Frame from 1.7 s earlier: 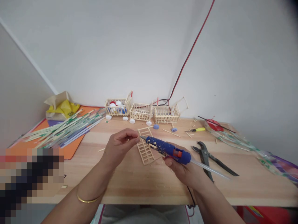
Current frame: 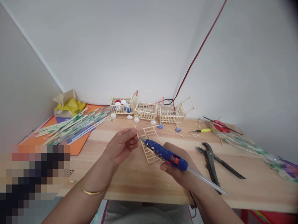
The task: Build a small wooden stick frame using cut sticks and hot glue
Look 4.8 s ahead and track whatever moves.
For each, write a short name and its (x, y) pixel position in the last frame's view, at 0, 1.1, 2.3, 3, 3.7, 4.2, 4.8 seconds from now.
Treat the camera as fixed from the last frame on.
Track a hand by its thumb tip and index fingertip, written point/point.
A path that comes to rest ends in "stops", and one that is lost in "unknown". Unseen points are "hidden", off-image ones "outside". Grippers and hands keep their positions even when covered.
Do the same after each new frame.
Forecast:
blue hot glue gun: (166, 155) (182, 143) (185, 139) stops
left hand: (137, 131)/(135, 138) (139, 133)/(133, 141) (145, 136)/(141, 140) (151, 142)/(148, 146) stops
right hand: (159, 165)/(168, 163) (178, 151)/(184, 149) (165, 142)/(162, 142) (157, 136)/(156, 138) (155, 137)/(155, 138) (162, 135)/(162, 135) (154, 138)/(154, 141)

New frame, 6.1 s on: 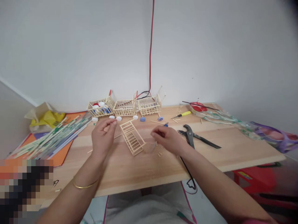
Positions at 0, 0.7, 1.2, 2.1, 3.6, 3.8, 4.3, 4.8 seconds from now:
long wooden stick: (115, 138) (115, 138) (115, 138) (115, 138) (105, 138) (104, 138) (102, 136) (102, 133)
left hand: (116, 122)/(117, 121) (130, 123)/(126, 122) (131, 123)/(127, 122) (108, 122)/(108, 127) (117, 133)/(116, 133) (115, 132)/(116, 133) (112, 130)/(114, 129) (112, 130)/(114, 127)
right hand: (153, 135)/(153, 139) (132, 126)/(134, 128) (131, 124)/(133, 126) (164, 115)/(162, 119) (165, 140)/(163, 138) (162, 138)/(159, 136) (164, 155)/(163, 157) (161, 146)/(161, 151)

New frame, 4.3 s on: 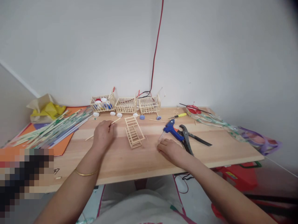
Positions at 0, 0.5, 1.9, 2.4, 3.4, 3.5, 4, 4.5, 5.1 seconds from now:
long wooden stick: (104, 129) (106, 124) (141, 146) (149, 118) (148, 121) (149, 121) (148, 120) (150, 121) (170, 138)
left hand: (113, 124)/(114, 124) (115, 123)/(116, 121) (133, 149)/(137, 146) (124, 125)/(123, 126) (130, 128)/(129, 134) (131, 129)/(129, 134) (131, 128)/(128, 134) (123, 124)/(123, 125) (146, 147)/(149, 147)
right hand: (160, 150)/(159, 152) (159, 141)/(158, 146) (147, 147)/(144, 149) (143, 124)/(140, 124) (140, 126)/(137, 129) (140, 127)/(138, 128) (142, 126)/(141, 129) (145, 126)/(144, 128) (151, 145)/(151, 148)

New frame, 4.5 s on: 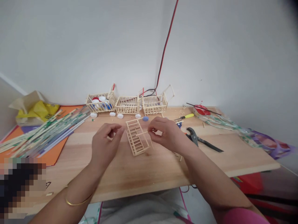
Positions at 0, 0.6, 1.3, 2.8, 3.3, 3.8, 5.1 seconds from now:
black cutting pliers: (197, 139) (197, 139) (197, 139) (204, 146) (202, 146) (220, 136) hidden
long wooden stick: (159, 129) (184, 152) (156, 164) (167, 157) (169, 156) (197, 161) (180, 136)
left hand: (126, 131)/(125, 132) (156, 164)/(159, 164) (130, 185)/(132, 187) (147, 172)/(149, 174) (146, 172)/(148, 175) (162, 174)/(165, 176) (169, 157)/(166, 154)
right hand: (152, 133)/(151, 136) (162, 162)/(161, 164) (147, 172)/(144, 171) (208, 148)/(218, 152) (215, 151)/(221, 158) (228, 153)/(227, 157) unknown

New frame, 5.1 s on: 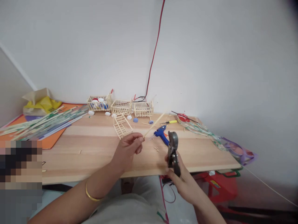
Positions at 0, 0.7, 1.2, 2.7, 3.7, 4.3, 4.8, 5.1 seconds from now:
black cutting pliers: hidden (159, 151) (154, 150) (162, 152) (153, 140) (178, 135) (167, 149) (197, 142)
long wooden stick: (153, 126) (165, 128) (168, 136) (159, 138) (177, 135) (170, 138) (160, 128) (156, 134)
left hand: (144, 139)/(143, 139) (146, 142)/(147, 143) (148, 145)/(147, 147) (147, 149)/(148, 154) (153, 146)/(155, 148) (150, 150)/(154, 150) (142, 144)/(143, 144) (141, 147)/(143, 149)

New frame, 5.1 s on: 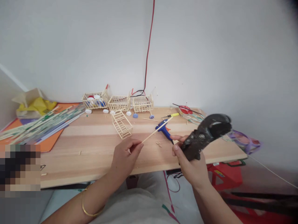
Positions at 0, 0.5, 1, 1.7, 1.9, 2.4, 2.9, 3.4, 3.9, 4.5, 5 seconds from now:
black cutting pliers: (203, 137) (147, 107) (136, 106) (133, 108) (132, 108) (129, 108) (127, 109) (131, 106) (132, 107) (145, 113) (167, 146)
long wooden stick: (156, 130) (141, 120) (134, 117) (134, 117) (134, 117) (134, 117) (133, 118) (137, 115) (145, 116) (151, 117) (163, 114)
left hand: (142, 145)/(143, 147) (124, 131)/(126, 131) (118, 123)/(121, 127) (119, 123)/(120, 127) (119, 123)/(120, 128) (120, 123)/(120, 128) (120, 122)/(120, 128) (113, 121)/(113, 125) (130, 126)/(132, 127) (136, 131)/(137, 135) (145, 136)/(145, 138)
right hand: (174, 147)/(177, 142) (144, 122)/(143, 118) (136, 119)/(135, 114) (134, 119)/(133, 115) (134, 119)/(133, 115) (131, 121)/(131, 113) (131, 120)/(131, 114) (134, 119)/(135, 112) (137, 124)/(136, 114) (150, 129)/(150, 118) (168, 161)/(168, 144)

